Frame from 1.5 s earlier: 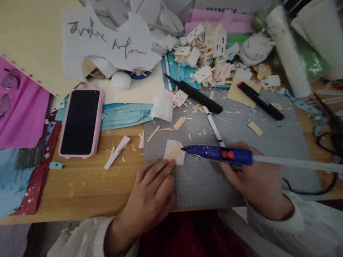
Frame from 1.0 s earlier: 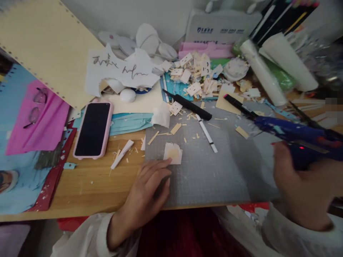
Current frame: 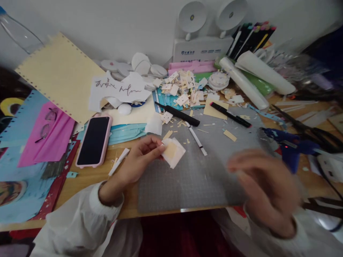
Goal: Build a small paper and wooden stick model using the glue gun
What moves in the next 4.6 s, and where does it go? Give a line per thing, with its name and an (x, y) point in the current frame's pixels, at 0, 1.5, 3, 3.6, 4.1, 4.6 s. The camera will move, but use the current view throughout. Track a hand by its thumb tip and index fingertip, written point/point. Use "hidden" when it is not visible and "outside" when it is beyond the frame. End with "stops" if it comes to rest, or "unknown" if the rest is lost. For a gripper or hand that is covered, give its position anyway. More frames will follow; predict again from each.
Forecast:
white paper piece with yellow rectangle: (173, 152) (175, 171) (168, 172) (175, 172) (179, 179) (176, 173)
left hand: (165, 147)/(163, 149) (173, 169)/(175, 167) (173, 158)/(168, 166) (171, 159)/(169, 160) (174, 166)/(172, 168) (169, 161)/(166, 163)

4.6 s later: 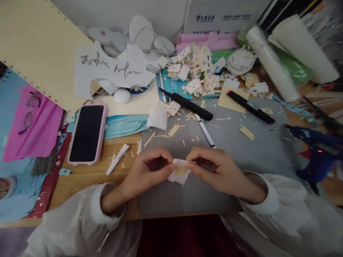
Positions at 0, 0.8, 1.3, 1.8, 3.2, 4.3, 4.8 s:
blue hot glue gun: (319, 146) (319, 146) (325, 147) (312, 173) (223, 169) hidden hidden
white paper piece with yellow rectangle: (180, 171) (174, 167) (174, 168) (174, 168) (178, 171) (175, 170) (173, 168)
left hand: (177, 166)/(173, 168) (165, 167)/(165, 172) unknown

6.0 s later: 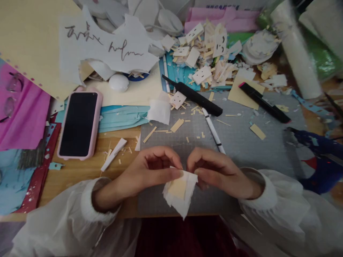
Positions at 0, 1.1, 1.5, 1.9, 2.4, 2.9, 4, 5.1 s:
white paper piece with yellow rectangle: (180, 191) (188, 182) (185, 184) (181, 177) (179, 171) (185, 167) (187, 162) (189, 155)
left hand: (183, 173)/(179, 171) (186, 171)/(186, 165) (187, 170)/(184, 166) (179, 157)/(177, 156) (173, 149)/(175, 152) (182, 165)/(176, 171) (177, 164)/(183, 165) (166, 157)/(170, 165)
right hand: (195, 171)/(194, 176) (187, 168)/(196, 174) (184, 171)/(194, 176) (194, 168)/(195, 168) (181, 174)/(193, 186) (190, 171)/(196, 184) (190, 169)/(195, 166) (190, 159)/(192, 159)

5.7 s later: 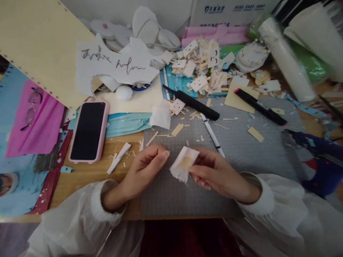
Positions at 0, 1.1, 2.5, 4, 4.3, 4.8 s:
white paper piece with yellow rectangle: (184, 163) (190, 163) (183, 164) (186, 155) (186, 159) (185, 158)
left hand: (166, 152)/(160, 168) (182, 168)/(183, 172) (186, 177)/(182, 176) (179, 167)/(180, 162) (180, 168)/(174, 153) (180, 167)/(176, 153)
right hand: (186, 168)/(190, 167) (192, 165)/(198, 165) (195, 176)/(195, 176) (188, 169)/(196, 173) (189, 171)/(199, 168) (188, 168)/(200, 160)

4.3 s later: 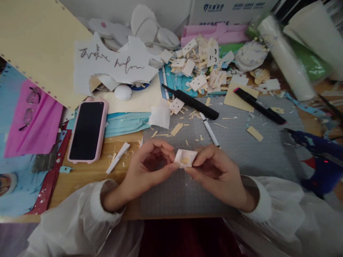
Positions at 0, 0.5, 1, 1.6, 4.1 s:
blue hot glue gun: (324, 152) (324, 152) (324, 152) (324, 152) (240, 177)
white paper piece with yellow rectangle: (185, 158) (184, 158) (179, 179) (179, 204) (176, 176)
left hand: (179, 167)/(173, 153) (179, 166)/(175, 153) (175, 172)/(176, 163) (166, 208)/(173, 196) (169, 185)/(168, 172)
right hand: (188, 170)/(198, 167) (187, 167)/(199, 160) (200, 183)/(197, 173) (208, 200)/(206, 212) (226, 181)/(234, 178)

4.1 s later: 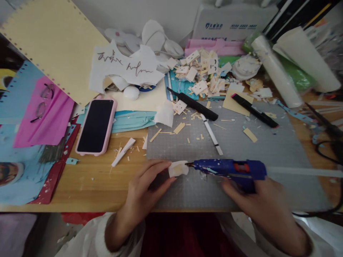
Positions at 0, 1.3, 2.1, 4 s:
blue hot glue gun: (237, 171) (246, 174) (224, 174) (323, 155)
white paper piece with yellow rectangle: (178, 168) (179, 168) (178, 168) (182, 146)
left hand: (172, 178)/(171, 165) (172, 176)/(172, 165) (172, 175)/(174, 164) (173, 157)/(171, 144)
right hand: (224, 174)/(232, 173) (232, 176)/(235, 173) (224, 178)/(221, 171) (261, 154)/(245, 144)

